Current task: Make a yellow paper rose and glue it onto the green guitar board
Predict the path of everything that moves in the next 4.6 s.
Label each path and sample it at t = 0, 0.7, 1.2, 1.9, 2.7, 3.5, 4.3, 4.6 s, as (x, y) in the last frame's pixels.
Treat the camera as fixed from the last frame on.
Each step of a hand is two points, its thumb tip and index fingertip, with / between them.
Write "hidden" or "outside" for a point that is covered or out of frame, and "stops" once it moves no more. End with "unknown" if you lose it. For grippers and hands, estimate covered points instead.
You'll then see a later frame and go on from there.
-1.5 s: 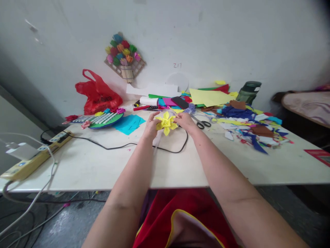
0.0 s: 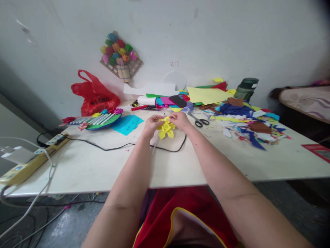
left hand: (166, 122)/(163, 119) (164, 122)/(162, 118) (166, 122)/(164, 118) (164, 123)/(165, 120) (166, 122)/(166, 124) stops

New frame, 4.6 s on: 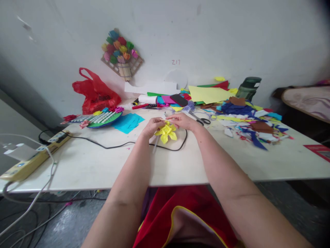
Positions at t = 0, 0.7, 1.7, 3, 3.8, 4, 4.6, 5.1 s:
right hand: (170, 122)/(165, 120) (170, 122)/(165, 118) (167, 121)/(164, 120) (167, 123)/(163, 121) (168, 123)/(164, 121) (169, 119)/(166, 124) (168, 120)/(173, 125) (168, 120)/(170, 124)

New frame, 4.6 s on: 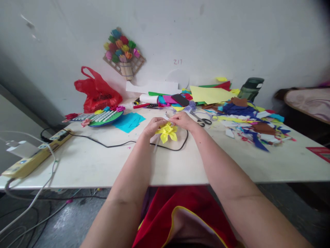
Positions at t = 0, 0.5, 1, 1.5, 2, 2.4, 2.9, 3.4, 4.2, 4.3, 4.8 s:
right hand: (169, 120)/(174, 125) (169, 120)/(172, 124) (169, 121)/(168, 122) (169, 120)/(168, 121) (169, 121)/(168, 122) (169, 122)/(168, 122) (170, 121)/(168, 122) (170, 121)/(168, 123) (170, 120)/(168, 121) (170, 120)/(169, 121) (171, 123)/(168, 124)

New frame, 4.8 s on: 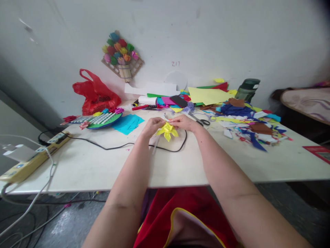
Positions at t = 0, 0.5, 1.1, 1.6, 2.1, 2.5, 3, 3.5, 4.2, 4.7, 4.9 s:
right hand: (170, 124)/(166, 125) (171, 123)/(167, 123) (170, 123)/(166, 121) (171, 122)/(167, 121) (173, 122)/(168, 123) (172, 123)/(166, 121) (170, 120)/(173, 123) (171, 123)/(176, 122) (173, 123)/(177, 121) (173, 118)/(173, 120) (171, 124)/(170, 124)

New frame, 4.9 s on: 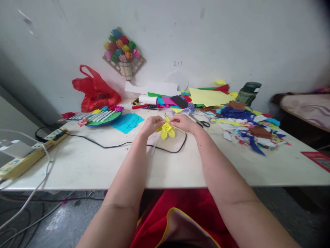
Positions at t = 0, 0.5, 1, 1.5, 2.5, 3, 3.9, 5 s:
right hand: (171, 124)/(170, 125) (171, 123)/(172, 125) (169, 124)/(166, 123) (169, 126)/(164, 124) (169, 123)/(164, 123) stops

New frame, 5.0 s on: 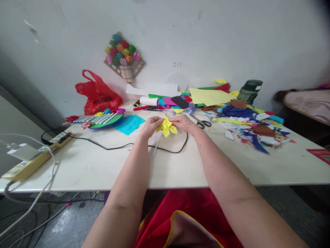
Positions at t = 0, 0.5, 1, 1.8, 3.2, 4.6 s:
yellow paper flower: (167, 126) (159, 118) (155, 117) (153, 118) (161, 121) (163, 125)
white hot glue gun: hidden (164, 125) (164, 125) (189, 112) (184, 111) (184, 112)
left hand: (165, 120)/(163, 123) (153, 112)/(152, 117) (148, 114)/(150, 117) (148, 115)/(149, 116) (156, 116)/(157, 119) (158, 118)/(159, 122)
right hand: (171, 123)/(166, 122) (172, 118)/(169, 120) (174, 128)/(169, 120) (184, 121)/(185, 119) (176, 119)/(180, 123) (178, 121)/(183, 125)

